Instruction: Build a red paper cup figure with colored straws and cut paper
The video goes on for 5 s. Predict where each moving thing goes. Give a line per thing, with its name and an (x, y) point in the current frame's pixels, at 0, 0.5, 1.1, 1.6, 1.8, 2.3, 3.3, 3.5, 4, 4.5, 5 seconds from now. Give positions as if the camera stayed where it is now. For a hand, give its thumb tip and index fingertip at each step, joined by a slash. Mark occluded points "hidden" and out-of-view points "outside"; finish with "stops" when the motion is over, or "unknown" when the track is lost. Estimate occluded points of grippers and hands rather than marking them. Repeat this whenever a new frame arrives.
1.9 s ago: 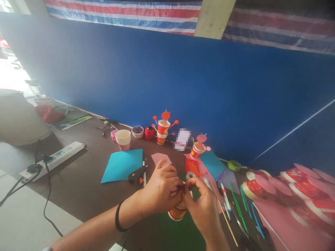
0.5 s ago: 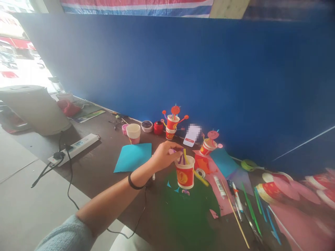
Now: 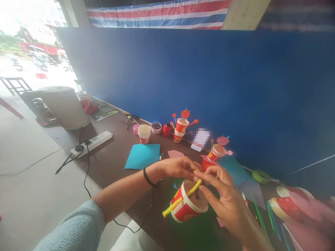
red paper cup with yellow and purple straws: (187, 202) (189, 193) (198, 198) (196, 196) (198, 192) (194, 191) (207, 197) (206, 201) (202, 210) (193, 214) (202, 193)
left hand: (200, 183)/(204, 186) (203, 192)/(206, 187) (207, 189)/(206, 188) (203, 183)/(203, 183) (202, 180)/(202, 181) (198, 175)/(197, 174) (190, 187)/(195, 172) (193, 199)/(200, 178) (189, 199)/(192, 193) (182, 198)/(185, 192) (200, 212)/(205, 178)
right hand: (203, 185)/(196, 172) (207, 186)/(204, 185) (209, 185)/(211, 190) (209, 182)/(206, 180) (208, 179)/(207, 179) (230, 182)/(230, 170) (212, 201)/(215, 180) (212, 207)/(212, 181) (207, 215)/(206, 183) (192, 224)/(197, 191) (199, 201)/(212, 179)

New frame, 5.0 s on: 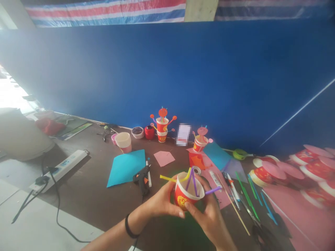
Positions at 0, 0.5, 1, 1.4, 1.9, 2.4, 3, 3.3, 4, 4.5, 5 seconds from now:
red paper cup with yellow and purple straws: (188, 192) (191, 187) (211, 130) (203, 132) (203, 130) (204, 132) (204, 133) stops
left hand: (187, 216)/(189, 176) (190, 211)/(189, 177) (183, 215)/(183, 181) (182, 215)/(185, 184) (182, 215)/(187, 187) (195, 146)/(196, 138) (198, 143)/(197, 138) (199, 143)/(196, 138) (196, 145)/(196, 138) (172, 209)/(180, 196) (173, 212)/(179, 198)
right hand: (187, 202)/(196, 175) (193, 193)/(200, 169) (209, 133)/(218, 122) (204, 136)/(210, 126) (203, 135)/(209, 125) (203, 136)/(210, 126) (203, 137)/(209, 127) (203, 137)/(206, 131) (215, 144)/(219, 140) (206, 213)/(201, 206) (191, 207)/(191, 194)

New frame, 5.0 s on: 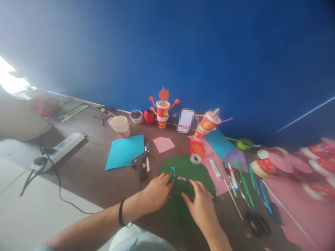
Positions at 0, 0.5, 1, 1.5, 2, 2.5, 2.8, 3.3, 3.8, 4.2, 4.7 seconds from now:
green paper cutout with pink eyes: (182, 181) (182, 181) (182, 187) (184, 189) (182, 194) (184, 193) (183, 189) stops
blue paper scrap: (173, 173) (173, 173) (173, 173) (173, 173) (173, 173) (173, 173) (173, 173) (172, 174) (176, 159) stops
left hand: (169, 197)/(176, 184) (169, 193)/(175, 183) (174, 190)/(181, 180) (177, 190)/(180, 184) (176, 196)/(177, 196) (167, 187)/(172, 183) (163, 185)/(169, 179) (167, 175)/(169, 179) (175, 190)/(182, 178) (180, 180)/(186, 169) (178, 181)/(184, 170)
right hand: (186, 193)/(188, 181) (185, 187)/(183, 174) (190, 190)/(187, 175) (190, 189)/(191, 181) (188, 192)/(188, 199) (189, 191)/(186, 194) (193, 191)/(191, 188) (190, 194)/(188, 192) (190, 194)/(187, 193) (189, 198)/(186, 196) (211, 157)/(209, 154)

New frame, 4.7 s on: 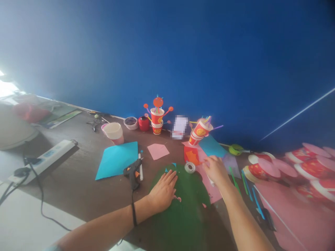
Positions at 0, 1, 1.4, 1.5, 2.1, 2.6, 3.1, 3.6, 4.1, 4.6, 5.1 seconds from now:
orange paper piece: (192, 156) (194, 156) (204, 160) (203, 165) (193, 181) (196, 182) (195, 185) (195, 185) (195, 185) (195, 185) (200, 185)
blue paper scrap: (171, 167) (171, 167) (171, 167) (171, 167) (178, 185) (172, 171) (169, 180) stops
forked orange paper scrap: hidden hidden hidden hidden hidden hidden hidden (233, 182) (230, 212) hidden hidden
small orange paper offcut: hidden hidden hidden hidden (198, 199) (200, 200) (204, 202) stops
left hand: (173, 189)/(178, 178) (173, 188)/(175, 175) (171, 187)/(175, 173) (169, 185)/(175, 172) (169, 184)/(174, 176) (165, 169)/(170, 166) (164, 184)/(171, 181) (164, 184)/(170, 180) (162, 189)/(167, 184) (159, 195)/(164, 189) (159, 204)/(162, 192)
right hand: (205, 163)/(203, 160) (200, 156)/(201, 154) (211, 167)/(209, 167) (210, 171)/(209, 170) (200, 188)/(198, 188) (201, 190)/(200, 188) (230, 177)/(228, 175) (237, 182)/(235, 182) (234, 212)/(232, 213) (205, 197)/(206, 191) (209, 194)/(208, 193)

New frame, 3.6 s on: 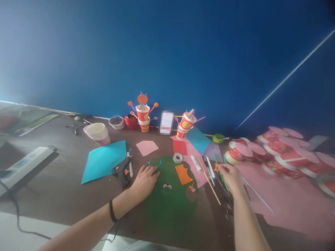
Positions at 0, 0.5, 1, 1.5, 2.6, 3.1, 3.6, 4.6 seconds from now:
orange paper piece: (183, 174) (183, 174) (183, 174) (188, 174) (193, 176) (174, 183) (166, 186) (158, 180)
forked orange paper scrap: (217, 167) (215, 193) hidden hidden hidden (211, 192) stops
small orange paper offcut: (192, 188) (192, 188) (192, 188) (193, 189) hidden (181, 202) (177, 210) (177, 203)
left hand: (154, 178)/(160, 174) (152, 183)/(157, 178) (149, 189)/(154, 183) (150, 197)/(153, 186) (156, 205)/(162, 193) (173, 190)/(176, 187) (174, 195)/(174, 195) (168, 184)/(168, 185)
right hand: (219, 167)/(218, 167) (217, 193)/(217, 194) (193, 184)/(194, 179) (197, 181)/(196, 181) (196, 182)/(195, 182) (183, 190)/(181, 192) (174, 195)/(176, 202) (177, 191)/(176, 193)

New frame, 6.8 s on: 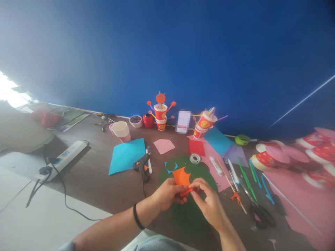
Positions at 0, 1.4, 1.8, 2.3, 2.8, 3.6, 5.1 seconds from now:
orange paper piece: (182, 179) (190, 180) (191, 181) (196, 179) (199, 179) (204, 181) (202, 177)
left hand: (189, 187)/(190, 191) (182, 179)/(185, 177) (182, 179)/(186, 176) (189, 183)/(189, 183) (185, 181)/(186, 183) (180, 204)/(182, 182) (194, 184)/(192, 179)
right hand: (193, 190)/(191, 190) (192, 182)/(193, 185) (193, 183)/(194, 186) (198, 181)/(201, 187) (199, 182)/(204, 189) (205, 184)/(209, 186) (204, 182)/(206, 179)

